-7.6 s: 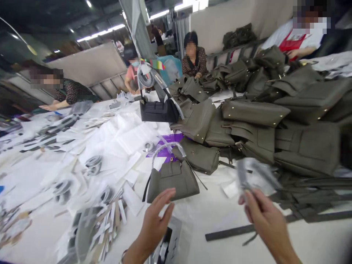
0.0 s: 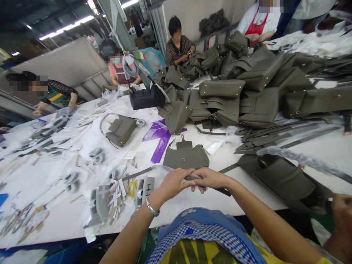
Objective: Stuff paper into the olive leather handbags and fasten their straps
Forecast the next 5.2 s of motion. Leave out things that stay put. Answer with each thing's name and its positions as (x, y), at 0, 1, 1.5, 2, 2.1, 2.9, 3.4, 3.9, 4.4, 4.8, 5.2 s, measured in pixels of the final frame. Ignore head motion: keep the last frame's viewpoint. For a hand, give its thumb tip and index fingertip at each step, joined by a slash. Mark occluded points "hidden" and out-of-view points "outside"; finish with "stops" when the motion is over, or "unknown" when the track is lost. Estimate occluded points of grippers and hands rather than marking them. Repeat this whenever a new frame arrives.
olive handbag with gold buckle flap: (186, 159) (186, 159) (186, 159) (186, 159) (186, 159) (186, 159) (185, 158) (173, 175) (174, 190) (175, 193) (175, 196)
olive strap in clear plastic sleeve: (179, 175) (173, 166) (165, 167) (169, 172) (169, 173) (167, 170) (161, 174) (146, 181) (145, 197) (146, 201) (145, 206)
left hand: (194, 184)/(194, 175) (175, 171)/(184, 168) (173, 175)/(183, 170) (179, 178)/(180, 164) (181, 173)/(184, 169) (188, 167)/(187, 170) (189, 164)/(190, 165) (172, 180)/(173, 182) (183, 203)/(183, 205) (188, 206)/(184, 210) (190, 210)/(182, 213)
right hand: (190, 184)/(193, 189) (217, 168)/(211, 165) (216, 171)/(210, 164) (212, 169)/(207, 163) (211, 168)/(207, 164) (207, 162)/(204, 161) (196, 146)/(200, 145) (188, 188)/(188, 176) (192, 213)/(197, 197) (191, 215)/(194, 206) (190, 215)/(194, 208)

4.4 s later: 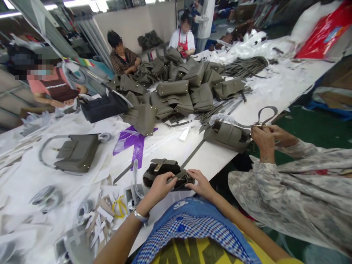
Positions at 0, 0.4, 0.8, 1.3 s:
olive strap in clear plastic sleeve: (140, 194) (142, 196) (143, 200) (148, 189)
left hand: (176, 179)/(177, 182) (181, 180)/(179, 185) (184, 181)/(179, 188) (187, 184)/(182, 189)
right hand: (186, 185)/(185, 172) (185, 186)/(186, 180) stops

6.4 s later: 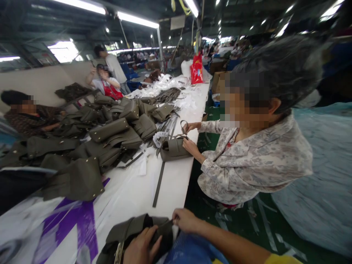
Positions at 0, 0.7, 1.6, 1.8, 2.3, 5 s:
olive strap in clear plastic sleeve: (166, 233) outside outside outside outside hidden
left hand: (157, 233)/(158, 225) (140, 245)/(148, 232) (161, 231)/(166, 228) (159, 226)/(163, 229) (157, 224)/(160, 226) unknown
right hand: (177, 222)/(173, 220) (161, 246)/(152, 232) (172, 231)/(169, 238) stops

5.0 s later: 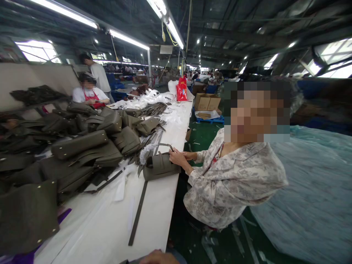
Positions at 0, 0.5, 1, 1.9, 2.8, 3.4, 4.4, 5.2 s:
olive strap in clear plastic sleeve: hidden hidden outside (138, 255) outside outside outside outside

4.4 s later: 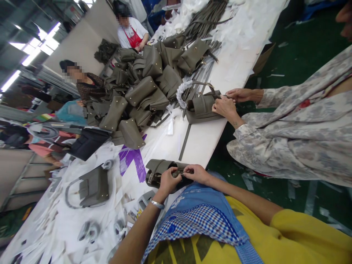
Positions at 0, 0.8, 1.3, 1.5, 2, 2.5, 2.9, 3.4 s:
olive handbag with gold buckle flap: (167, 174) (167, 173) (158, 176) (166, 179) stops
olive strap in clear plastic sleeve: (179, 177) (179, 176) (158, 200) (154, 216) (142, 210) (88, 220) (60, 247) (151, 207)
left hand: (181, 175)/(179, 169) (181, 175)/(180, 169) (148, 193)/(158, 197) (155, 214)/(170, 215) (115, 224)/(123, 214) outside outside (137, 191)/(140, 195)
right hand: (184, 174)/(184, 174) (183, 175)/(183, 174) (166, 189)/(161, 188) (168, 197)/(164, 193) (146, 193)/(141, 186) (133, 198)/(147, 193) (139, 184)/(133, 169) (150, 200)/(160, 202)

